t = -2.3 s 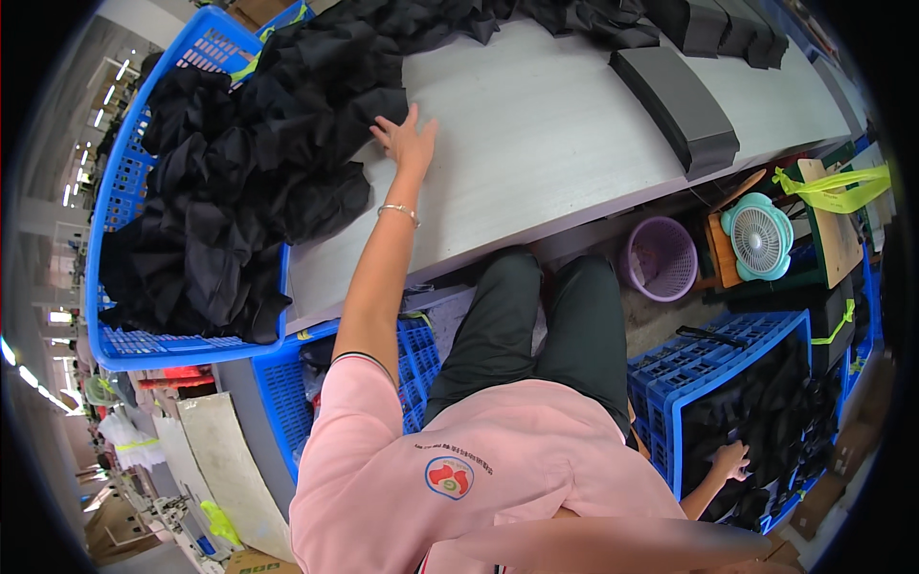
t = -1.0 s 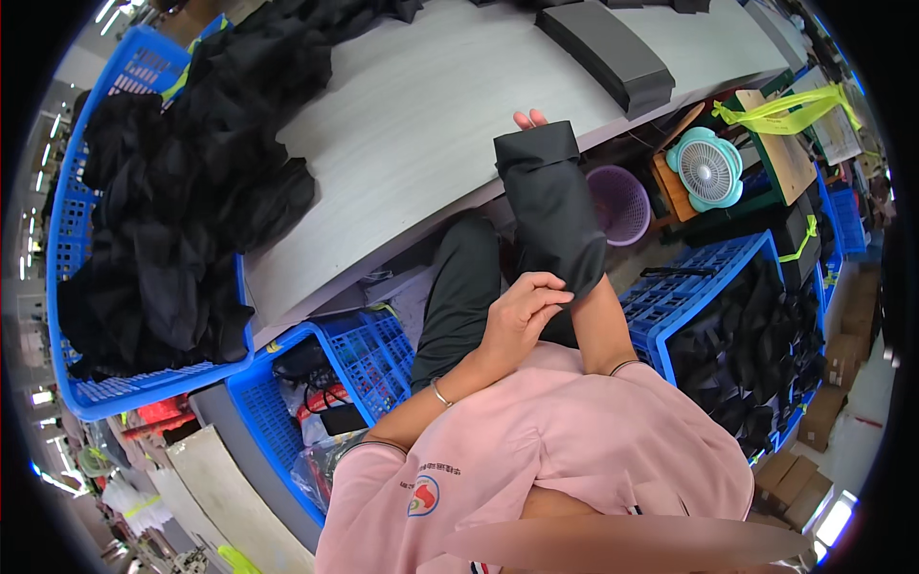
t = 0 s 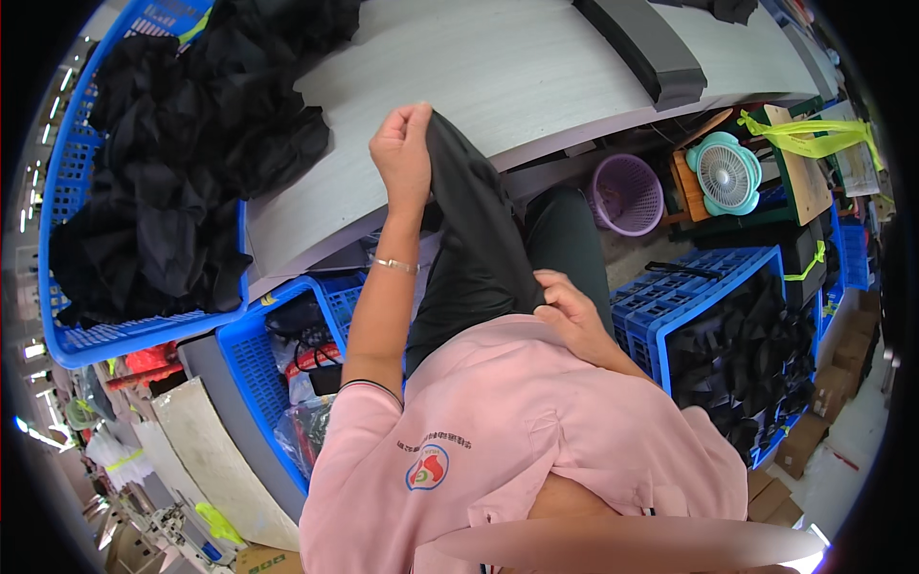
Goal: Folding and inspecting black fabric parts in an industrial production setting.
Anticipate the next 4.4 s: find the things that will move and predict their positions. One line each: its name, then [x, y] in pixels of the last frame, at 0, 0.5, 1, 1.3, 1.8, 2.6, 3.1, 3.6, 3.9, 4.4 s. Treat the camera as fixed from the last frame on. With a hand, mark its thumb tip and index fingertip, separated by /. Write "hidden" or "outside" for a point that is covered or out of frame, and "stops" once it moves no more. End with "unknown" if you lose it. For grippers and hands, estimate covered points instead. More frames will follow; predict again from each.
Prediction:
black fabric sleeve with strap loop: [480, 212] [526, 215] [527, 289] [555, 319] [546, 268] [474, 234] [491, 220] [497, 226] [481, 200] [493, 96]
left hand: [435, 109]/[441, 117] [523, 192]/[520, 194] [474, 237]/[499, 232] [498, 266]/[522, 261] [514, 283]/[514, 279] [490, 250]/[492, 242] [524, 249]/[528, 238] [505, 240]/[513, 225] [457, 205]/[468, 188] [439, 171]/[408, 152]
right hand: [541, 310]/[546, 307] [549, 196]/[553, 171] [529, 207]/[527, 216] [492, 221]/[507, 228] [476, 263]/[482, 263] [558, 259]/[549, 255] [564, 204]/[567, 177] [570, 235]/[567, 236] [591, 180]/[570, 170] [577, 119]/[573, 112]

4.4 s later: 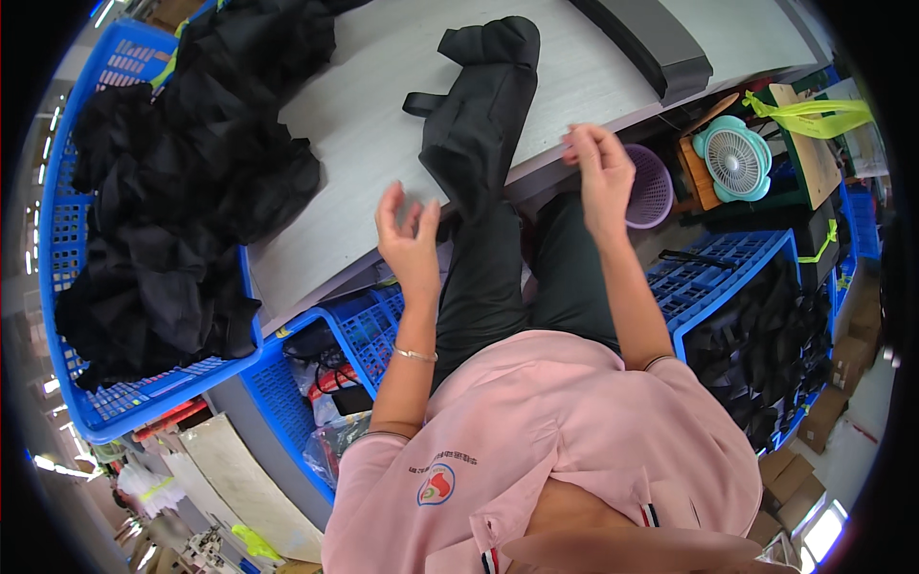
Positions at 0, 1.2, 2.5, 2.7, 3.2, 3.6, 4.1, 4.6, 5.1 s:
black fabric sleeve with strap loop: [481, 115] [461, 118] [415, 107] [415, 107] [415, 107] [415, 107] [407, 93] [410, 120] [463, 149]
dark rectangular insert sheet: hidden [634, 29] [642, 17] [625, 88] [559, 249] [568, 219] [521, 201] [492, 197] [520, 236]
left hand: [434, 203]/[399, 184] [481, 161]/[477, 144] [424, 176]/[396, 161] [500, 201]/[498, 180] [548, 225]/[582, 211] [557, 216]/[545, 194] [448, 163]/[434, 117] [432, 193]/[464, 148] [491, 229]/[539, 194]
right hand: [574, 131]/[569, 122] [546, 152]/[549, 139] [655, 45]/[661, 46] [627, 123]/[631, 124] [588, 289]/[583, 295] [583, 268]/[579, 236] [561, 231]/[552, 198] [572, 250]/[546, 214] [569, 271]/[549, 230]

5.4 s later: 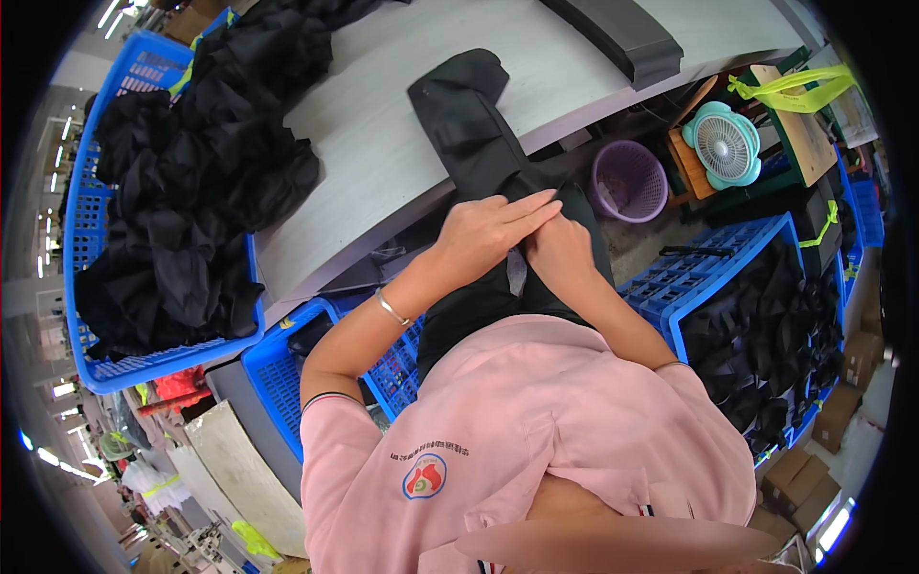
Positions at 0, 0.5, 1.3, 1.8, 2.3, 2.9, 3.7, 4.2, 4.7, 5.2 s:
black fabric sleeve with strap loop: [474, 136] [524, 102] [551, 119] [543, 125] [541, 135] [534, 142] [545, 145] [551, 144] [549, 145] [522, 130]
dark rectangular insert sheet: [507, 207] [534, 209] [548, 211] [558, 215] [554, 221] [548, 229] [555, 233] [557, 231] [553, 233] hidden
left hand: [513, 229]/[558, 205] [502, 206]/[495, 166] [521, 213]/[509, 179] [517, 201]/[529, 158] [518, 210]/[539, 162] [504, 213]/[521, 169] [527, 220]/[554, 184] [522, 222]/[547, 187] [523, 225]/[550, 189] [497, 217]/[503, 185]
right hand: [532, 229]/[533, 224] [548, 168]/[546, 150] [570, 155]/[559, 146] [576, 155]/[558, 146] [576, 158]/[557, 145] [571, 159]/[548, 150] [577, 167]/[558, 150] [579, 167]/[563, 152] [579, 164]/[564, 146] [542, 152]/[542, 130]

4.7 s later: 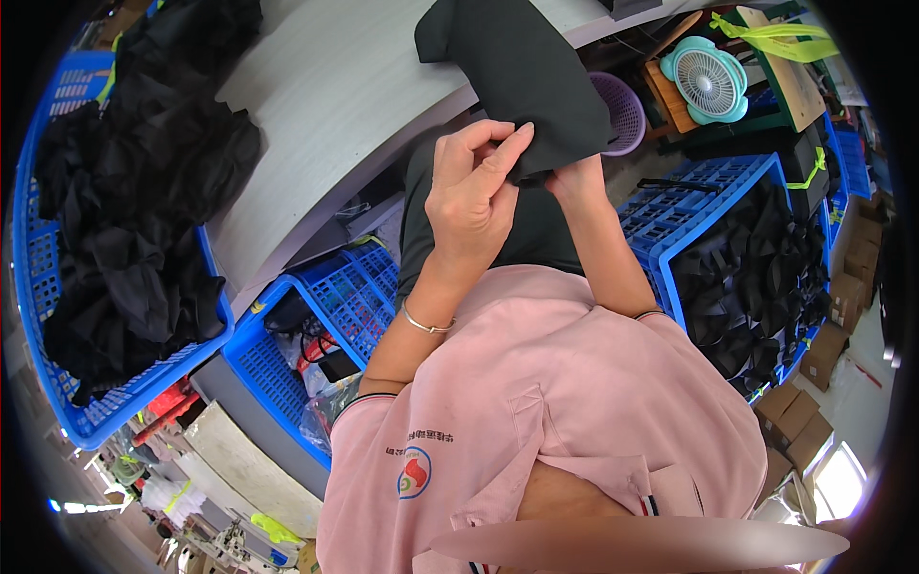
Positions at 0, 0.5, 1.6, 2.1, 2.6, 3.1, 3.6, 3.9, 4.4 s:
black fabric sleeve with strap loop: [524, 79] [491, 63] [440, 40] [487, 57] [471, 112] [471, 127] [469, 116] [455, 128] [454, 143]
left hand: [499, 174]/[530, 131] [467, 167]/[472, 129] [436, 141]/[447, 144] [469, 174]/[474, 154] [467, 121]/[470, 113] [451, 124]/[455, 111] [439, 139]/[459, 129] [453, 140]/[469, 125] [332, 145]/[354, 118]
right hand: [560, 99]/[539, 79] [515, 87]/[512, 63] [439, 124]/[434, 108] [487, 129]/[479, 118] [513, 180]/[501, 151] [508, 163]/[498, 140] [507, 147]/[492, 130] [506, 151]/[472, 140] [511, 157]/[470, 153]

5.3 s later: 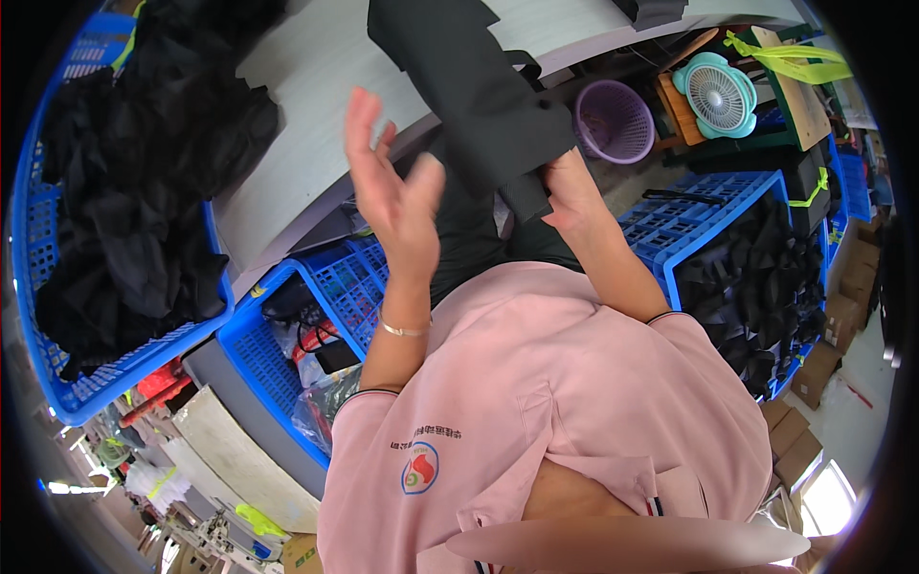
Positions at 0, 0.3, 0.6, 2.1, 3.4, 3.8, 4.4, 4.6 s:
black fabric sleeve with strap loop: [474, 83] [472, 85] [482, 90] [485, 71] [444, 46] [445, 60] [434, 129] [435, 141]
left hand: [427, 147]/[364, 100] [467, 185]/[448, 130] [471, 186]/[481, 144] [447, 174]/[435, 150] [456, 136]/[459, 126] [454, 147]/[441, 131] [409, 156]/[413, 146] [411, 161]/[417, 151]
right hand: [519, 126]/[496, 112] [512, 124]/[492, 113] [513, 125]/[501, 117] [478, 120]/[477, 103] [435, 139]/[426, 112] [445, 150]/[435, 139] [459, 240]/[463, 232] [516, 194]/[505, 193]

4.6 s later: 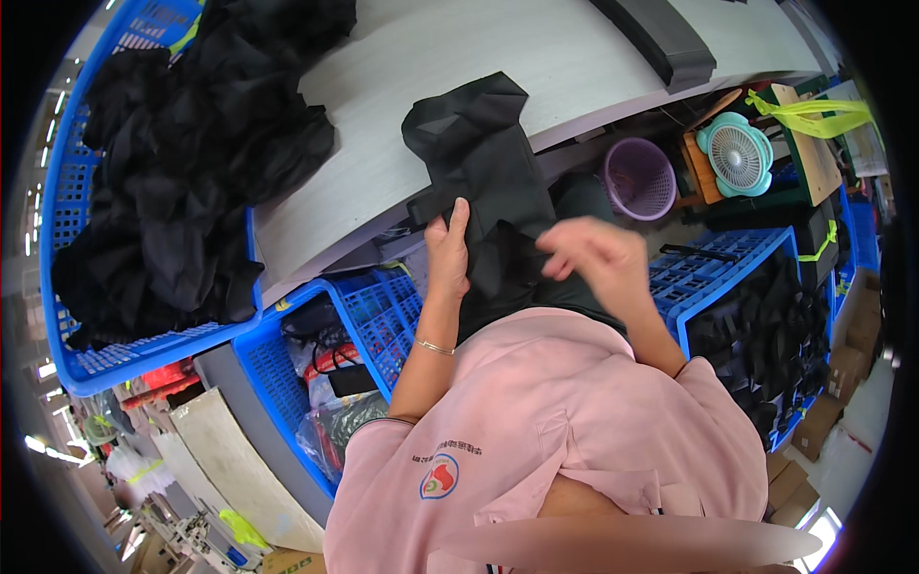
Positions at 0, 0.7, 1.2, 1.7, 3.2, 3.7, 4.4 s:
black fabric sleeve with strap loop: [485, 184] [515, 228] [521, 224] [517, 226] [496, 203] [520, 209] [488, 171]
left hand: [463, 200]/[466, 191] [475, 215]/[479, 202] [484, 222]/[482, 198] [486, 220]/[485, 195] [475, 214]/[470, 205] [502, 231]/[502, 218] [475, 204]/[469, 195]
right hand: [561, 242]/[551, 240] [553, 220]/[547, 223] [540, 231]/[535, 223] [547, 232]/[543, 236] [572, 163]/[565, 145] [535, 157]/[529, 149] [543, 229]/[555, 189]

